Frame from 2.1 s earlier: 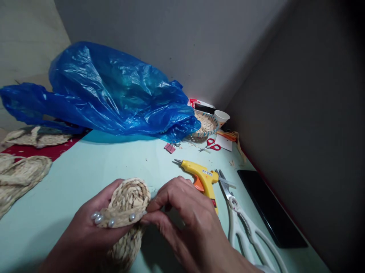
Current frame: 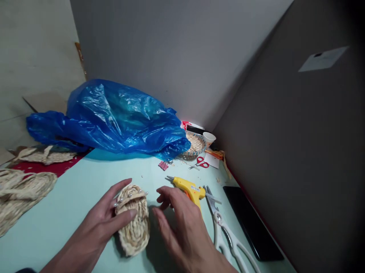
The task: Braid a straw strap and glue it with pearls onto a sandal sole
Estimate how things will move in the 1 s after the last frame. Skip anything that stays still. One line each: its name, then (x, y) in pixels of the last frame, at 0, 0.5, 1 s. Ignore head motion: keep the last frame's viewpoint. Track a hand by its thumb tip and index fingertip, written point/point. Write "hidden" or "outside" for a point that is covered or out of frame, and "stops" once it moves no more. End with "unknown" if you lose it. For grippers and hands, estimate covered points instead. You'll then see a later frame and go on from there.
woven straw sandal with pearl strap: (132, 220) (152, 220) (152, 214)
left hand: (141, 201)/(130, 181) (140, 204)/(144, 187) (142, 201)/(146, 181)
right hand: (159, 211)/(156, 196) (165, 202)/(158, 203) (166, 202)/(167, 179)

